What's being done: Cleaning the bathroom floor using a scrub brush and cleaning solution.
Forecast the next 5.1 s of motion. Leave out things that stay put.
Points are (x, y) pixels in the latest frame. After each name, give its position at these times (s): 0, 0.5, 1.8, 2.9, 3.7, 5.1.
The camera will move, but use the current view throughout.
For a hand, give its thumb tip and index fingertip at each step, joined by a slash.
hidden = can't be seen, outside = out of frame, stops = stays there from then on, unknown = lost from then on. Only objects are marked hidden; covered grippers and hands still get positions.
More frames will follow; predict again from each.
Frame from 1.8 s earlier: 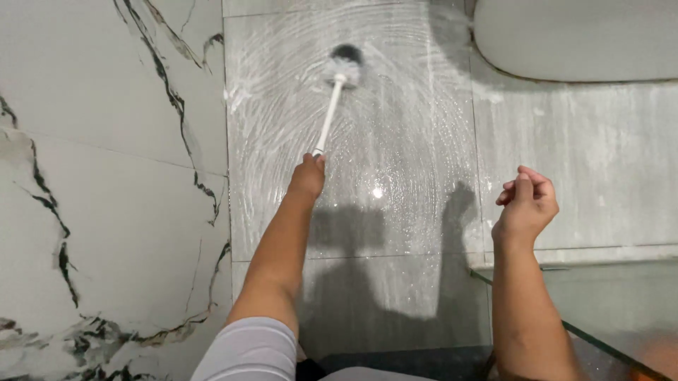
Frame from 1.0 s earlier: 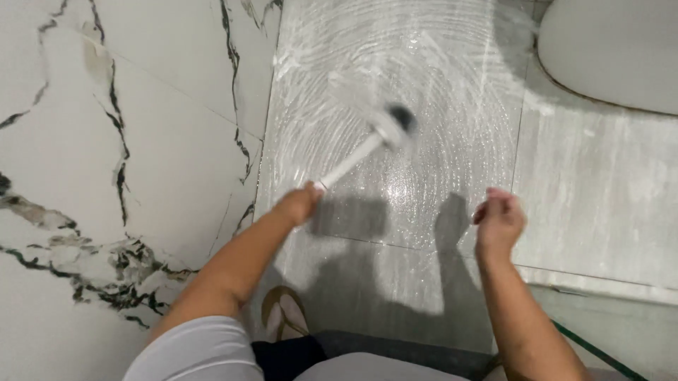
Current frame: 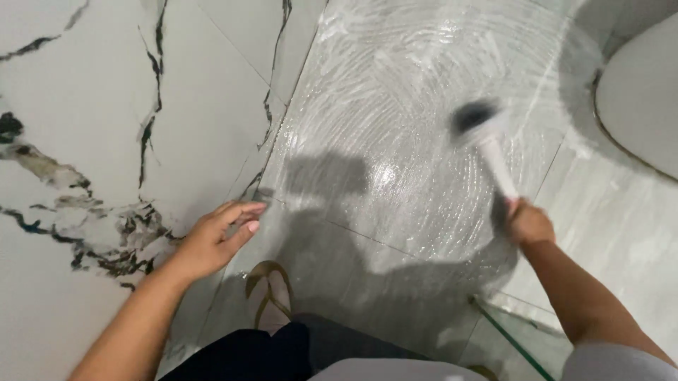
white long-handled scrub brush: (498, 167) (485, 222) (432, 183) (368, 150) (398, 223) (435, 75)
left hand: (256, 225)/(264, 205) (261, 230)/(267, 209) (270, 237)/(274, 223) (259, 249)/(278, 230) (264, 243)/(279, 225) (271, 239)/(285, 227)
right hand: (527, 201)/(519, 208) (496, 235)/(502, 220) (460, 209)/(465, 214) (395, 182)/(407, 188) (418, 216)/(432, 207) (419, 128)/(426, 134)

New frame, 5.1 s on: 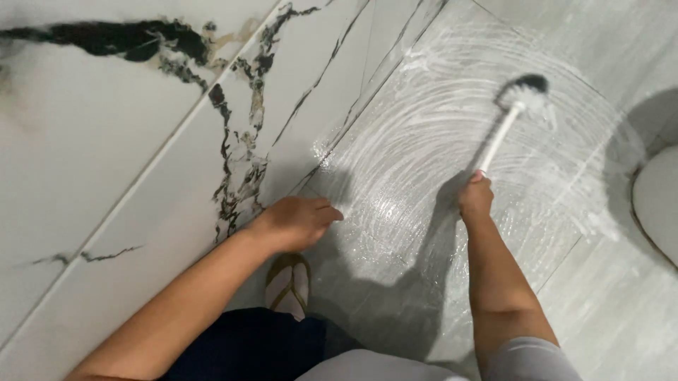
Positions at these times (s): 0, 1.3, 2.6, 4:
white long-handled scrub brush: (500, 135) (491, 157) (499, 201) (437, 200)
left hand: (323, 224)/(337, 219) (324, 218)/(334, 209) (328, 211)/(337, 205) (324, 208)/(334, 200)
right hand: (471, 175)/(472, 183) (481, 206)/(482, 215) (478, 241)/(473, 252) (460, 244)/(464, 250)

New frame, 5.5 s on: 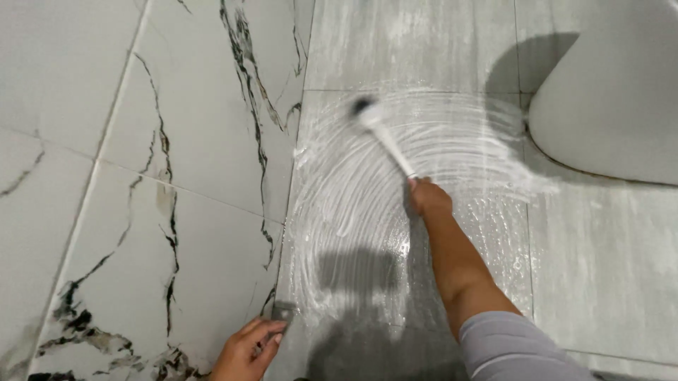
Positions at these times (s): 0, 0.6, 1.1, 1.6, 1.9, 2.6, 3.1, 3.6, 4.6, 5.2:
white long-handled scrub brush: (389, 145) (357, 200) (362, 279) (396, 260) (432, 214) (421, 225) (478, 251) (460, 227) (432, 308) (403, 351)
left hand: (278, 337)/(283, 324) (281, 336)/(287, 321) (277, 331)/(281, 317) (339, 339)/(340, 313) (434, 263)/(426, 260) (400, 270)/(391, 270) (431, 265)/(421, 264) (424, 270)/(412, 266) (388, 300)/(380, 299) (375, 315)/(362, 311)
right hand: (402, 188)/(412, 198) (395, 210)/(408, 217) (413, 264)/(427, 262) (437, 279)/(449, 277) (430, 274)/(443, 262) (563, 276)/(555, 266) (640, 281)/(636, 270) (656, 278)/(650, 269) (635, 282)/(629, 274) (625, 285)/(618, 276)

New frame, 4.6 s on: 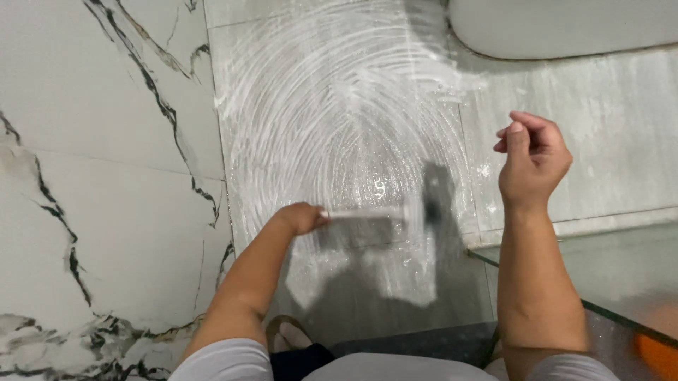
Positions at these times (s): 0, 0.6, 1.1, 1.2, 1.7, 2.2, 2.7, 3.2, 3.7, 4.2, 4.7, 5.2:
white long-handled scrub brush: (373, 214) (353, 257) (309, 178) (331, 262) (313, 171) (327, 232) (288, 163) (442, 159) (347, 192) (354, 92) (346, 10) (309, 48)
left hand: (330, 216)/(325, 219) (319, 231)/(310, 233) (290, 222)/(279, 235) (294, 241)/(279, 247) (297, 215)/(284, 227) (292, 240)/(279, 240) (297, 201)/(302, 211) (322, 225)/(325, 220) (197, 202)/(208, 192) (207, 200)/(216, 192) (230, 200)/(235, 190) (227, 195)/(231, 186)
right hand: (516, 125)/(512, 119) (508, 130)/(503, 123) (498, 133)/(493, 128) (493, 134)/(488, 129) (493, 135)/(489, 130) (487, 140)/(484, 134) (388, 197)/(384, 202) (412, 209)/(419, 211) (399, 186)/(410, 184) (372, 136)/(386, 139) (338, 68)/(359, 45) (326, 71)/(334, 63)

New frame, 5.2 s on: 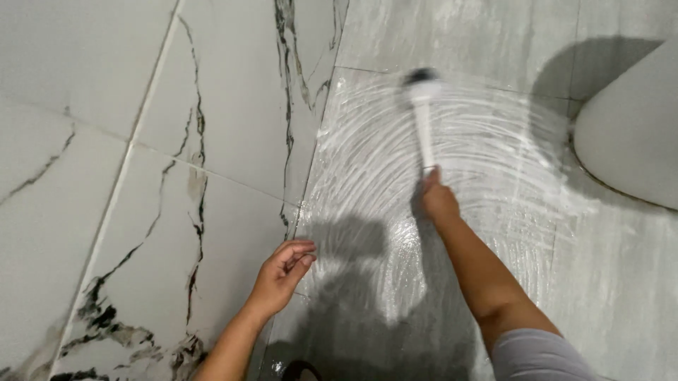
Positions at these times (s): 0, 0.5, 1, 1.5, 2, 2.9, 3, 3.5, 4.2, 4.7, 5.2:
white long-handled scrub brush: (425, 132) (395, 228) (477, 220) (513, 219) (525, 227) (520, 264) (429, 271) (455, 249) (470, 311) (405, 239) (440, 288)
left hand: (309, 261)/(315, 252) (287, 248)/(302, 242) (286, 255)/(306, 248) (283, 254)/(304, 250) (282, 254)/(304, 250) (291, 248)/(312, 248) (298, 252)/(315, 252) (429, 296)/(416, 294) (426, 291)/(416, 284) (378, 281)/(366, 282) (403, 293)/(392, 290)
right hand: (433, 161)/(442, 153) (437, 250)/(444, 238) (470, 267)/(477, 271) (487, 264)/(490, 272) (470, 259)/(473, 272) (474, 307)/(481, 314) (462, 320)/(475, 321) (431, 301)/(434, 304) (427, 349)/(426, 335) (430, 359)/(428, 349) outside/(427, 373)

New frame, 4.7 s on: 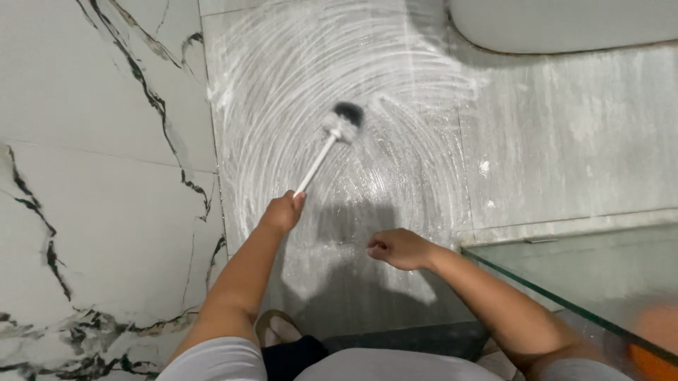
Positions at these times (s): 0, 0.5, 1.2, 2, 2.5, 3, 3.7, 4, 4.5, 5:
white long-handled scrub brush: (320, 159) (361, 190) (288, 172) (292, 218) (318, 217) (423, 144) (397, 112) (556, 152) (665, 239) (665, 239)
left hand: (309, 207)/(303, 214) (336, 208)/(329, 211) (273, 209)/(266, 217) (276, 238)/(261, 243) (301, 233)/(299, 233) (365, 223)/(370, 221) (249, 185)/(260, 190) (252, 172)/(263, 173) (314, 186)/(306, 164) (421, 346)/(443, 276)
right hand: (368, 251)/(370, 245) (374, 275)/(381, 266) (358, 279)/(364, 276) (366, 268)/(374, 265) (356, 284)/(360, 275) (399, 208)/(393, 216) (405, 182)/(407, 186) (494, 172)/(486, 185) (439, 187)/(465, 171) (430, 265)/(421, 239)

